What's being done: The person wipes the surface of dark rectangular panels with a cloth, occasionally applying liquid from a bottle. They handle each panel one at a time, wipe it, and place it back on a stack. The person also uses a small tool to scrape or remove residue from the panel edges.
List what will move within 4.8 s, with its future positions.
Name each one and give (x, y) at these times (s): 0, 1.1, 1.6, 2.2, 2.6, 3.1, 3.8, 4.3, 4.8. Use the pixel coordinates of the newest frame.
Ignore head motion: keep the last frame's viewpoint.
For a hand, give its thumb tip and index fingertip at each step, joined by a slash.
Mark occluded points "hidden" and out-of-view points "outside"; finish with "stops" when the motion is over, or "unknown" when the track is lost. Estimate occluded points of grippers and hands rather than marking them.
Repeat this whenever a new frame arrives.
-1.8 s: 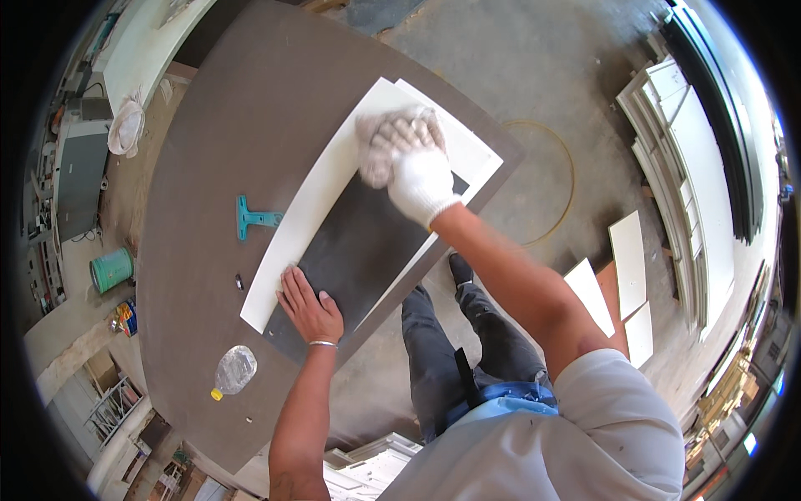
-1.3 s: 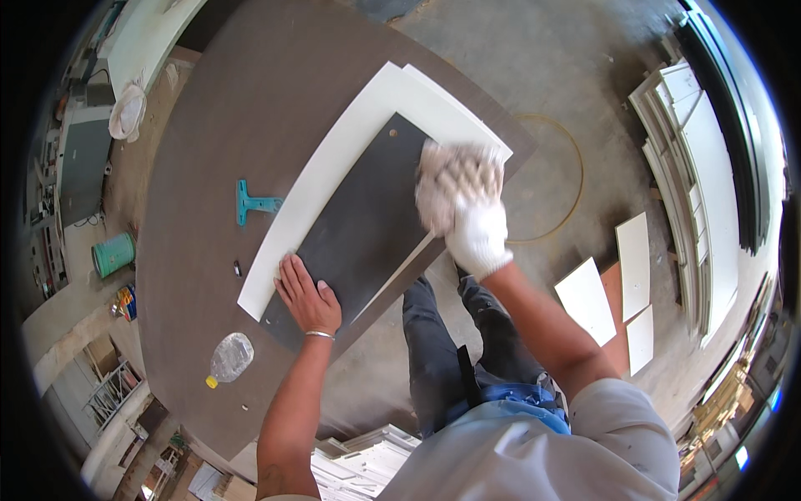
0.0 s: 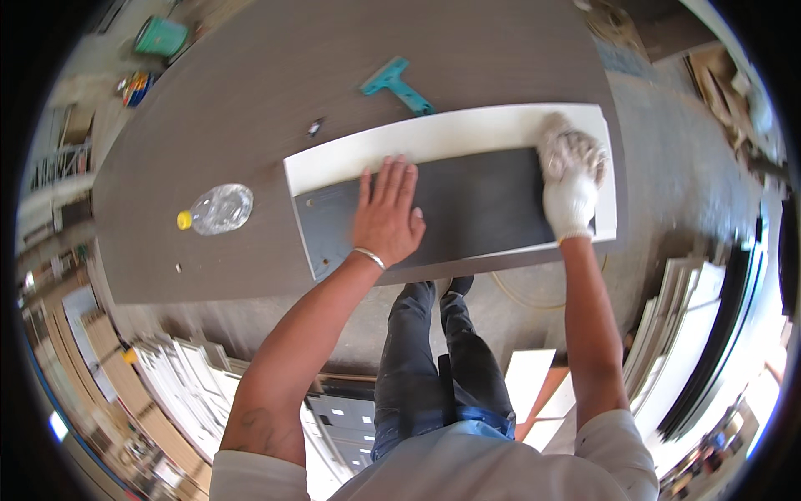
beige wiping cloth: (567, 148) (329, 184) (305, 221) (321, 233) (587, 177) (332, 278) (420, 261) (407, 269) (591, 204)
dark rectangular panel: (444, 208) (434, 219) (425, 219) (438, 199) (427, 211) (431, 216) (437, 206) (465, 200) (462, 199)
left hand: (412, 212)/(410, 165) (445, 258)/(443, 228) (448, 255)/(444, 220) (435, 258)/(430, 224) (381, 210)/(373, 178) (340, 176)/(333, 148) (332, 182)/(332, 153) (321, 186)/(328, 157) (320, 192)/(327, 161)
right hand: (551, 164)/(550, 137) (369, 201)/(345, 188) (332, 253)/(329, 247) (369, 232)/(344, 235) (578, 191)/(574, 159) (363, 305)/(343, 285) (443, 294)/(428, 275) (411, 298)/(402, 265) (586, 222)/(585, 198)

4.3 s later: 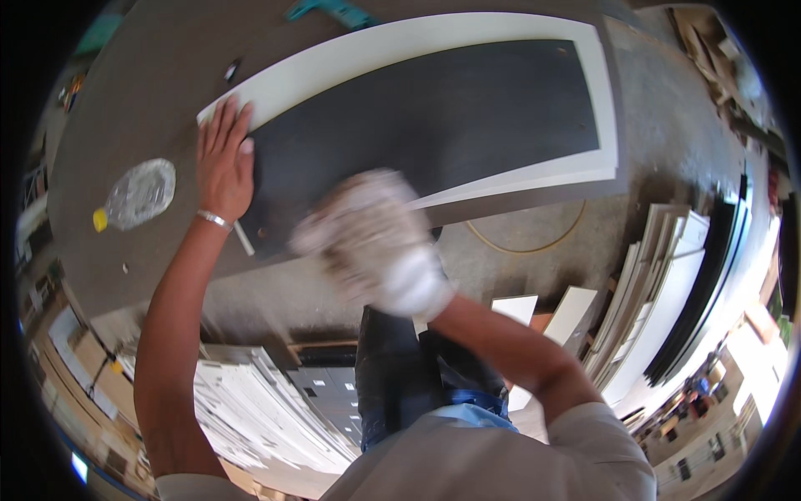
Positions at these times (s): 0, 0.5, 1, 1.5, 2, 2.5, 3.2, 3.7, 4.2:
beige wiping cloth: (357, 228) (586, 136) (483, 126) (443, 144) stops
dark rectangular panel: (425, 132) (422, 131) (414, 138) (444, 129) (479, 108) (479, 106) (478, 103) (455, 104) (460, 104)
left hand: (245, 140)/(250, 103) (244, 147)/(250, 108) (252, 157)/(256, 118) (246, 158)/(249, 122) (338, 109)/(329, 78) unknown
right hand: (368, 261)/(352, 222) (580, 158)/(577, 130) (469, 166)/(460, 119) (594, 82)/(586, 67) (581, 68)/(567, 56) (584, 65)/(568, 56) (589, 55)/(577, 48) (590, 61)/(582, 48) (596, 57)/(581, 54)

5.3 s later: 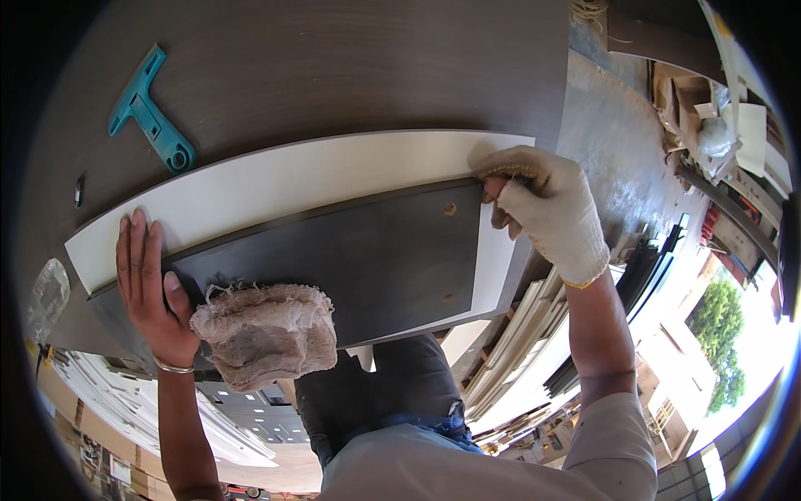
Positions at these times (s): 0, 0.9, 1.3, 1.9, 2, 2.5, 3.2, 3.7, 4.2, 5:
dark rectangular panel: (319, 273) (298, 277) (299, 275) (300, 274) (304, 272) (292, 284) (292, 284) (177, 301) (175, 296) (178, 292)
left hand: (164, 272)/(155, 221) (168, 273)/(157, 220) (169, 273)/(159, 222) (167, 272)/(156, 220) (167, 271)/(156, 220) (175, 269)/(161, 219) (230, 353)/(197, 319) (143, 332)/(118, 312) stops
right hand: (502, 185)/(481, 168) (505, 185)/(491, 166) (517, 191)/(494, 176) (500, 189)/(479, 179) (502, 189)/(479, 176) (523, 193)/(510, 173) (230, 228)/(205, 212) (155, 255)/(149, 246) (145, 257)/(145, 247) (156, 248)/(156, 237)

